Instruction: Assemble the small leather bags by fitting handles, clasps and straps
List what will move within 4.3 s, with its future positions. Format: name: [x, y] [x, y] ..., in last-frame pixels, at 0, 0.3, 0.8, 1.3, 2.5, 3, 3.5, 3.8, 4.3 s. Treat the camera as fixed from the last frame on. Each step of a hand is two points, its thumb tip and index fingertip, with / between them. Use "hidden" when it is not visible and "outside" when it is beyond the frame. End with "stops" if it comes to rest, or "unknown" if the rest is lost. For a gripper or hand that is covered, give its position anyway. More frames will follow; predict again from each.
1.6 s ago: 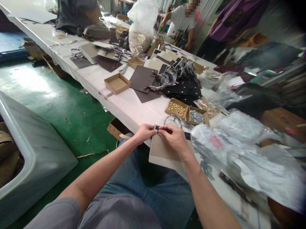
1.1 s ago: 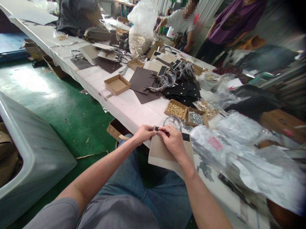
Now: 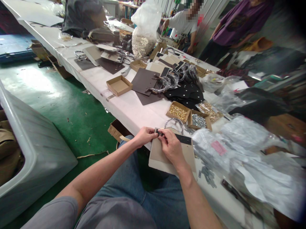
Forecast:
beige bag panel with black trim, handle and strap: [171, 153] [171, 154] [171, 153] [172, 154] [176, 158] [179, 154] [176, 152] [169, 152] [164, 152]
dark metal hand tool: [236, 195] [236, 195] [236, 195] [236, 195] [236, 195] [236, 195] [249, 175] [183, 137] [171, 135]
left hand: [160, 135]/[160, 138] [161, 135]/[159, 137] [162, 135]/[159, 138] [163, 135]/[160, 138] [166, 137]/[159, 138] [166, 136]/[160, 137] [163, 135]/[159, 137] [161, 135]/[158, 136] [159, 136]/[154, 136]
right hand: [162, 137]/[158, 131] [162, 136]/[160, 131] [163, 136]/[160, 133] [162, 136]/[159, 132] [170, 137]/[166, 134] [225, 177]/[231, 177] [236, 160]/[235, 161] [186, 120]/[182, 135] [166, 116]/[162, 129]

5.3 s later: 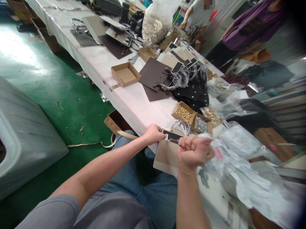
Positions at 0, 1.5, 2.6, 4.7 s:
dark metal hand tool: [186, 144] [176, 144] [188, 131] hidden
right hand: [207, 137]/[193, 150] [180, 138]/[172, 149] [206, 111]/[194, 128] unknown

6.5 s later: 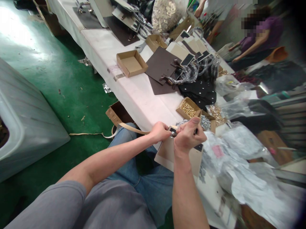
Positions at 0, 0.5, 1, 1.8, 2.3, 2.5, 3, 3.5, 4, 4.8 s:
beige bag panel with black trim, handle and strap: [176, 154] [177, 154] [188, 155] [180, 152] [178, 150] [176, 149] [174, 151] [177, 150] [176, 150] [174, 149]
dark metal hand tool: [185, 132] [185, 132] [229, 160] [211, 152] [207, 150] [206, 149] [209, 152] [231, 178] [236, 195] [236, 195]
left hand: [170, 134]/[168, 136] [171, 135]/[168, 136] [182, 136]/[177, 136] [180, 129]/[170, 130] [178, 126]/[169, 126] [181, 120]/[180, 114] [198, 147]/[198, 139] [197, 148]/[199, 140] [196, 148]/[199, 139] [192, 147]/[197, 136]
right hand: [198, 117]/[183, 129] [195, 118]/[180, 128] [215, 154]/[214, 156] [201, 147]/[197, 142] unknown

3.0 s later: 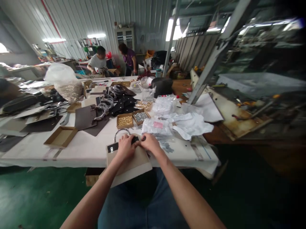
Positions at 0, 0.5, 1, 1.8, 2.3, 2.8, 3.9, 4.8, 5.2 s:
beige bag panel with black trim, handle and strap: [129, 162] [129, 158] [129, 159] [128, 160] [129, 163] [129, 163] [128, 154] [129, 164] [128, 165]
dark metal hand tool: [144, 138] [167, 138] [178, 143] stops
left hand: [137, 142]/[135, 137] [137, 144]/[136, 136] [137, 144]/[136, 136] [134, 146]/[133, 136] [132, 145]/[136, 141] [132, 146]/[135, 141] [135, 146]/[138, 141] [137, 150]/[137, 144] [137, 150]/[137, 144]
right hand: [138, 142]/[143, 140] [158, 138]/[163, 137] [162, 148]/[159, 147] [153, 150]/[152, 151] [153, 150]/[151, 150] [152, 144]/[150, 142] [134, 150]/[136, 147] stops

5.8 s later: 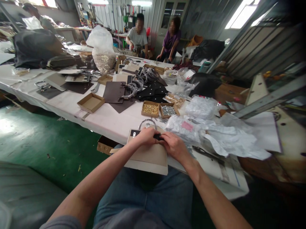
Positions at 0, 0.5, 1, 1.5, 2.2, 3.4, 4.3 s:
right hand: [160, 140]/[158, 139] [167, 135]/[165, 133] [163, 137]/[164, 136] [161, 138]/[161, 139] [162, 139]/[161, 139] [163, 140]/[160, 139] [162, 142]/[159, 141]

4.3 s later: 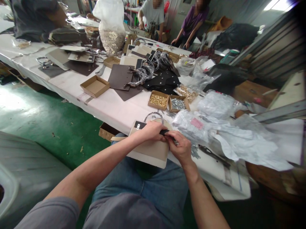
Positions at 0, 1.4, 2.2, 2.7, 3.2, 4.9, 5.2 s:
beige bag panel with black trim, handle and strap: [149, 144] [150, 145] [155, 147] [154, 146] [155, 146] [164, 137] [165, 136]
dark metal hand tool: [213, 156] [213, 156] [213, 156] [213, 152] [247, 160] hidden [183, 125]
left hand: [165, 140]/[166, 133] [165, 134]/[167, 129] [166, 131]/[166, 129] [167, 132]/[164, 130] [166, 130]/[164, 128] stops
right hand: [168, 137]/[165, 135] [167, 133]/[166, 129] [181, 132]/[180, 128] [209, 151]/[209, 148] [253, 149]/[251, 145] unknown

